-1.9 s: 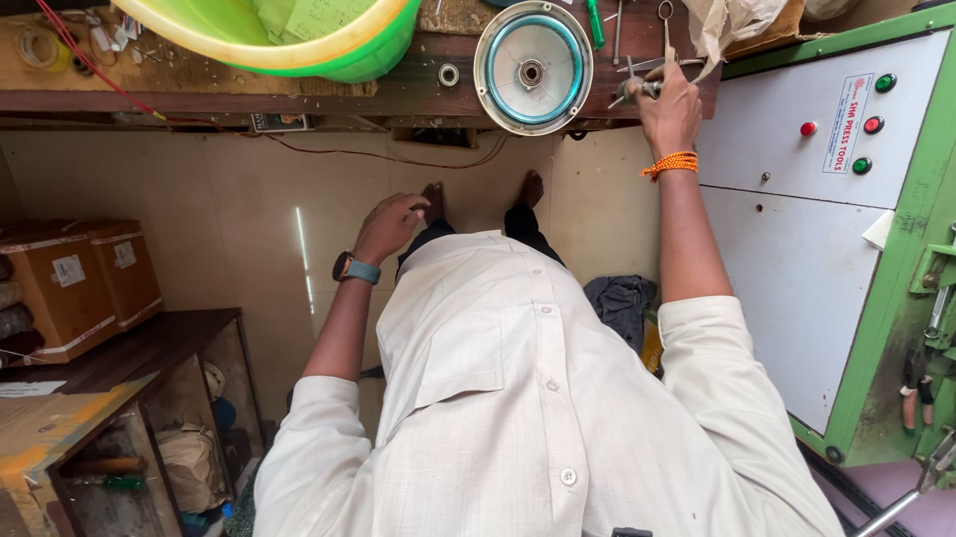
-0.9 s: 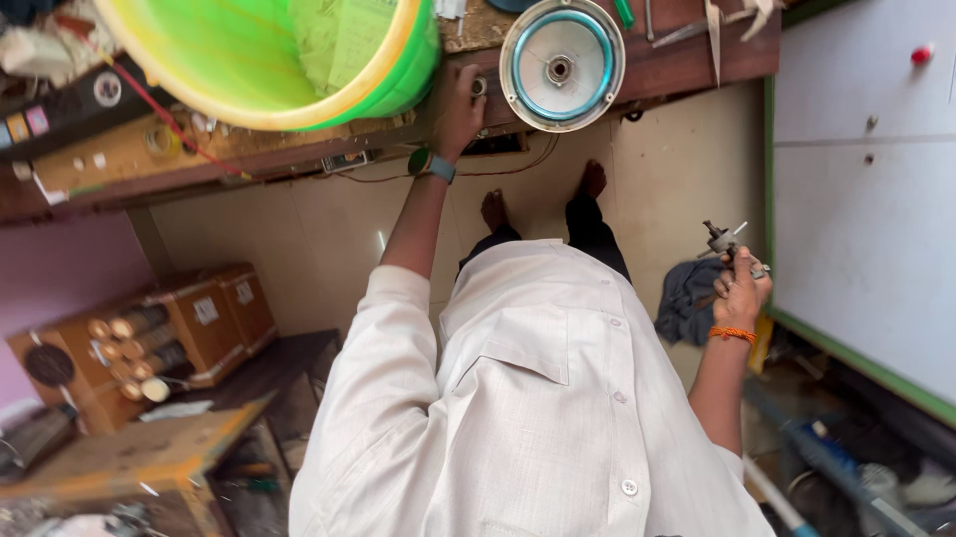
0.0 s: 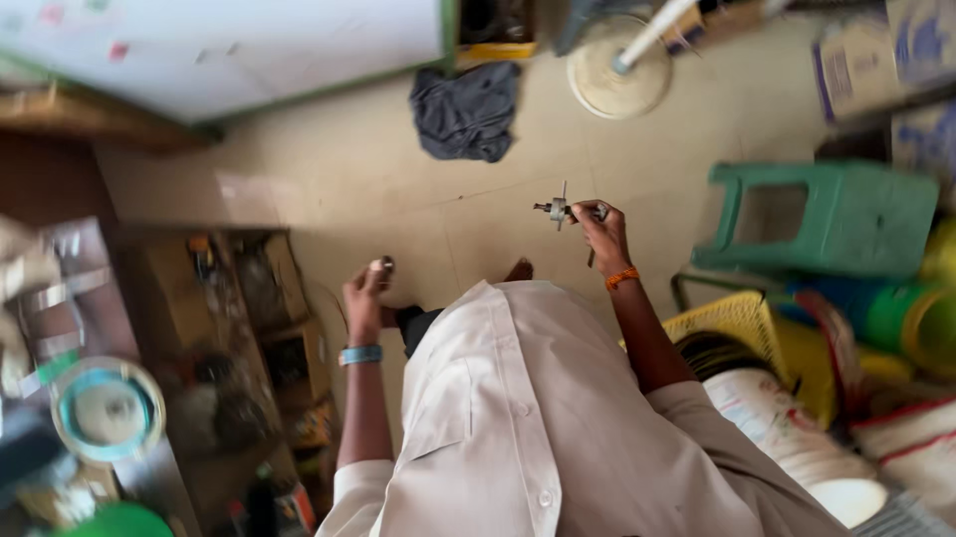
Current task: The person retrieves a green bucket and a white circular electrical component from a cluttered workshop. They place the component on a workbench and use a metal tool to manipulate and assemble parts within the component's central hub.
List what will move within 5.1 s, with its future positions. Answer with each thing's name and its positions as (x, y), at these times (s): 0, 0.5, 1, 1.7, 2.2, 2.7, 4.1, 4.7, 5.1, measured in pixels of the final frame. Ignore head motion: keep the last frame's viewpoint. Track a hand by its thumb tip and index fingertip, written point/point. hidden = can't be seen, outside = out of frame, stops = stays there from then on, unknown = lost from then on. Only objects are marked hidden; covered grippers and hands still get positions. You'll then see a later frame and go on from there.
threaded metal rod: (580, 212) (683, 315) (703, 258) (737, 162) (642, 184) (427, 226) (137, 314) (125, 346) (109, 349)
metal collar nut with spoke handles: (557, 209) (678, 299) (691, 247) (714, 157) (624, 187) (402, 254) (144, 334) (133, 367) (116, 372)
small metal ring: (384, 267) (658, 140) hidden hidden hidden hidden hidden hidden hidden
flat rusty wrench: (592, 254) hidden hidden (761, 188) (660, 216) (452, 251) (155, 278) (126, 297) (98, 314)
left hand: (379, 256)/(389, 261) (682, 124)/(667, 146) (741, 48)/(733, 49) (686, 121)/(684, 113) (609, 198)/(584, 131) (420, 292)/(357, 249) (164, 339)/(114, 346) (148, 371)/(110, 378) (142, 371)/(101, 377)
right hand: (573, 202)/(570, 208) (693, 306)/(682, 309) (700, 325)/(711, 318) (740, 166)/(733, 159) (652, 180)/(634, 177) (432, 235)/(424, 220) (121, 312)/(160, 313) (110, 342)/(144, 335) (76, 358)/(115, 347)

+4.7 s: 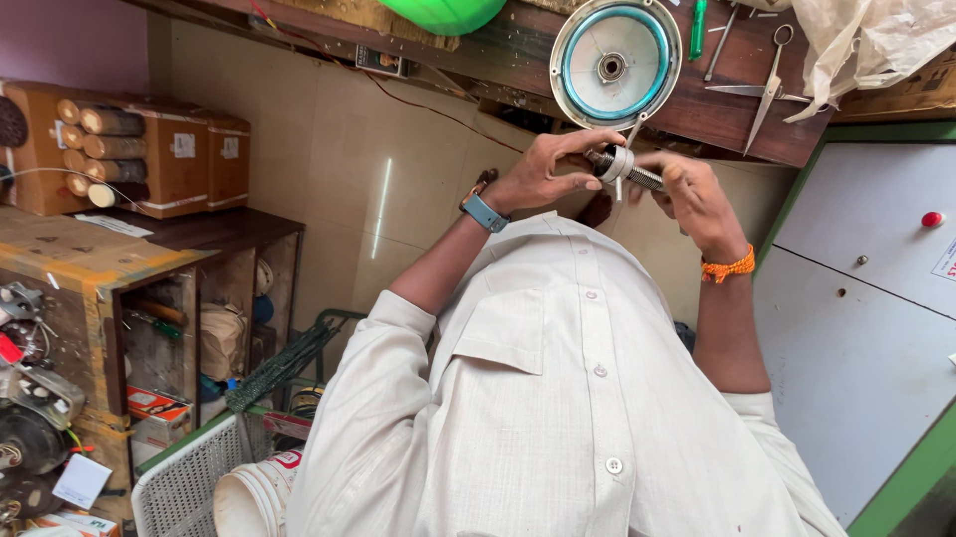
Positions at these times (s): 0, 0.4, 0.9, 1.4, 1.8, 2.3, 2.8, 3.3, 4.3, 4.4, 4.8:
threaded metal rod: (639, 176) (647, 180) (614, 147) (631, 133) (674, 105) (705, 106) (709, 115) (687, 131) (708, 128) stops
metal collar nut with spoke handles: (614, 164) (620, 164) (583, 136) (606, 122) (654, 89) (690, 88) (694, 94) (671, 111) (690, 103) stops
flat rusty wrench: (683, 221) (685, 218) (756, 61) (735, 49) stops
left hand: (600, 191)/(619, 136) (604, 190)/(626, 135) (572, 159)/(583, 109) (592, 147)/(599, 82) (507, 123)/(529, 11) (500, 66)/outside (532, 66)/outside (546, 62)/outside (578, 112)/(593, 37) (556, 91)/(565, 23) (543, 89)/(562, 24)
right hand: (653, 174)/(638, 175) (660, 167)/(645, 170) (740, 39)/(745, 32) (634, 137)/(631, 113) (665, 118)/(675, 93) (707, 122)/(711, 106) (725, 122)/(724, 108) (709, 136)/(708, 122) (720, 139)/(716, 128) stops

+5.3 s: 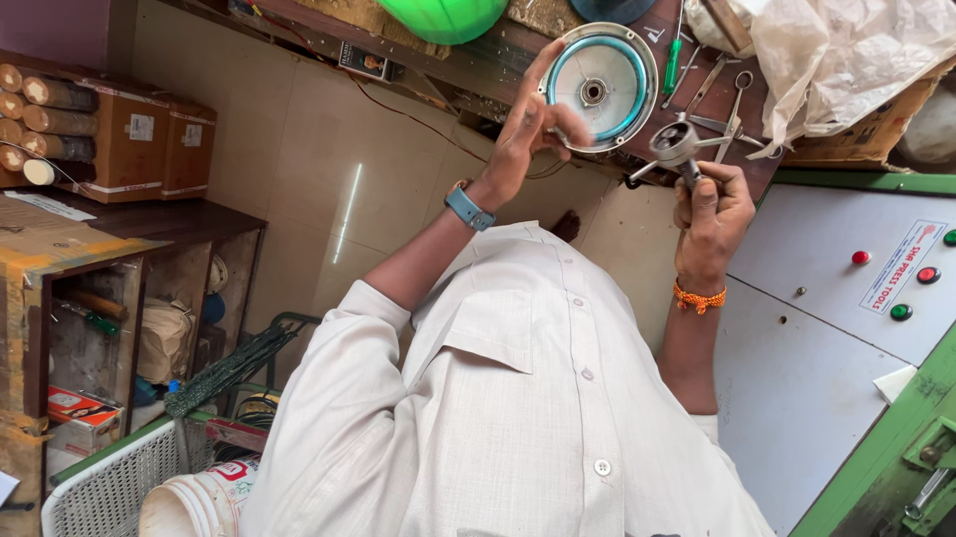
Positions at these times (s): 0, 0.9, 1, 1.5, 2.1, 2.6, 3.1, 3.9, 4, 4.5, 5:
threaded metal rod: (689, 170) (683, 178) (679, 181) (692, 176) (689, 178) (741, 174) (724, 189) (731, 185) (756, 180) (719, 176) (680, 166)
metal collar nut with spoke handles: (674, 145) (667, 153) (660, 153) (673, 149) (670, 151) (544, 86) (515, 67) (511, 105) (505, 98) (527, 94) (531, 70)
left hand: (538, 110)/(553, 45) (545, 101)/(564, 43) (550, 104)/(575, 50) (574, 131)/(592, 65) (609, 187)/(627, 83) (577, 101)/(562, 39) (534, 77)/(536, 26) (532, 114)/(513, 83) (527, 102)/(503, 71) (551, 98)/(540, 62) (556, 93)/(561, 56)
right hand: (705, 182)/(696, 171) (703, 187)/(691, 179) (700, 188)/(689, 180) (715, 184)/(701, 175) (715, 186)/(698, 178) (741, 194)/(744, 175) (719, 190)/(730, 186) (739, 177)/(739, 182) (758, 171)/(740, 175) (705, 188)/(704, 174) (683, 185)/(663, 170)

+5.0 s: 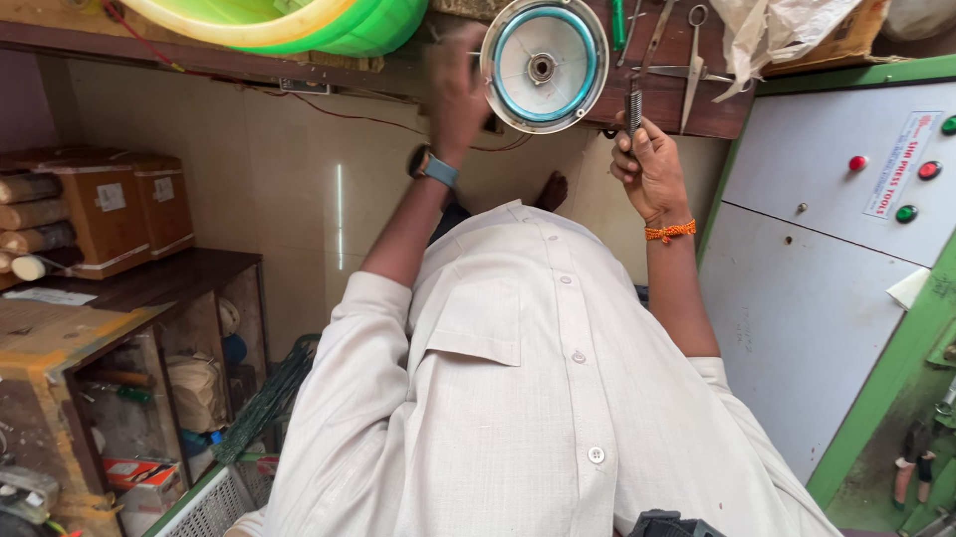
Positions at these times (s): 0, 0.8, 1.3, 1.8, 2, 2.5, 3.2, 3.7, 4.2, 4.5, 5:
threaded metal rod: (635, 112) (567, 110) (567, 111) (567, 117) (568, 121) (607, 129) (672, 115) (605, 90) (621, 85) (629, 78) (626, 76)
metal collar nut with spoke handles: (466, 55) (445, 48) (445, 48) (445, 48) (445, 48) (452, 48) (491, 87) (547, 114) (559, 106) (565, 98) (566, 94)
left hand: (498, 68)/(493, 32) (562, 98)/(565, 80) (566, 101)/(569, 79) (567, 112)/(567, 88) (573, 120)/(572, 96) (503, 76)/(493, 32) (474, 85)/(493, 59) (528, 108)/(552, 83) (555, 105)/(565, 77) (561, 96)/(568, 70) (562, 78)/(574, 67)
right hand: (641, 131)/(621, 119) (568, 128)/(562, 105) (566, 128)/(565, 104) (561, 130)/(565, 105) (561, 130)/(570, 103) (590, 133)/(595, 122) (675, 113)/(670, 98) (595, 93)/(600, 73) (603, 88)/(610, 71) (616, 79)/(622, 64) (614, 76)/(620, 61)

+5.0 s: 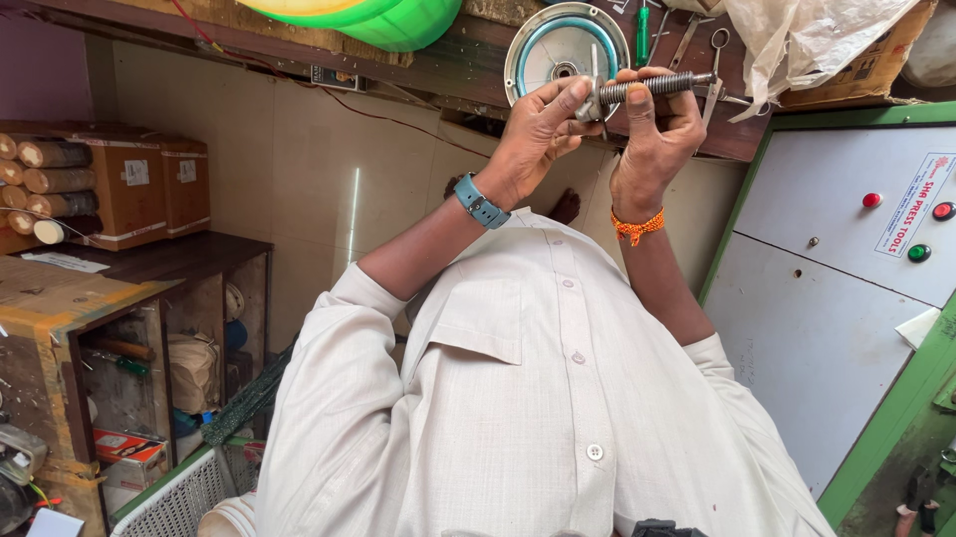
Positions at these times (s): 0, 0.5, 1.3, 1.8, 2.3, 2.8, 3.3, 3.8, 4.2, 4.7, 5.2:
threaded metal rod: (647, 88) (650, 86) (676, 99) (667, 106) (633, 75) (639, 52) (628, 50) (615, 47) (593, 55) (580, 72) (589, 60)
metal collar nut with spoke handles: (587, 100) (592, 94) (622, 101) (618, 108) (595, 92) (594, 69) (581, 69) (579, 67) (563, 71) stops
left hand: (584, 86)/(596, 79) (550, 40)/outside (427, 19)/outside (546, 24)/(604, 13) (508, 76)/(531, 92) (389, 180)/(420, 188) (407, 173)/(436, 180) (409, 153)/(440, 161) (522, 66)/(537, 76) (568, 60)/(566, 31) (557, 52)/outside
right hand: (636, 87)/(643, 74) (646, 88)/(645, 73) (660, 101)/(664, 84) (649, 105)/(657, 89) (614, 70)/(623, 59) (611, 33)/(629, 27) (605, 38)/(625, 27) (589, 40)/(611, 19) (583, 48)/(603, 19) (567, 59)/(586, 26) (575, 49)/(587, 33)

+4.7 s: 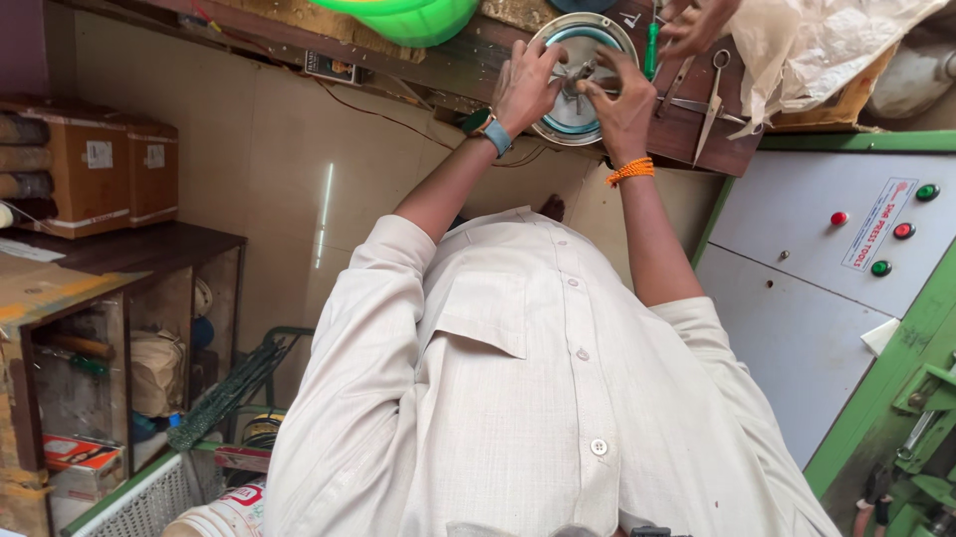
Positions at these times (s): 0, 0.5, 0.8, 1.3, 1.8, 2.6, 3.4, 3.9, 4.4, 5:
threaded metal rod: (586, 85) (593, 73) (592, 77) (584, 76) (584, 76) (588, 74) (584, 76) (592, 74) (585, 78) (558, 77)
left hand: (571, 71)/(572, 43) (562, 63)/(582, 3) (536, 66)/(589, 8) (586, 52)/(578, 14) (594, 56)/(570, 5) (584, 79)/(594, 53) unknown
right hand: (574, 71)/(594, 40) (580, 61)/(592, 46) (579, 70)/(591, 55) (571, 71)/(587, 56) (563, 66)/(579, 57) (578, 67)/(592, 52) (579, 72)/(592, 62) (589, 73)/(597, 53) (577, 69)/(589, 50) (709, 88)/(704, 87)

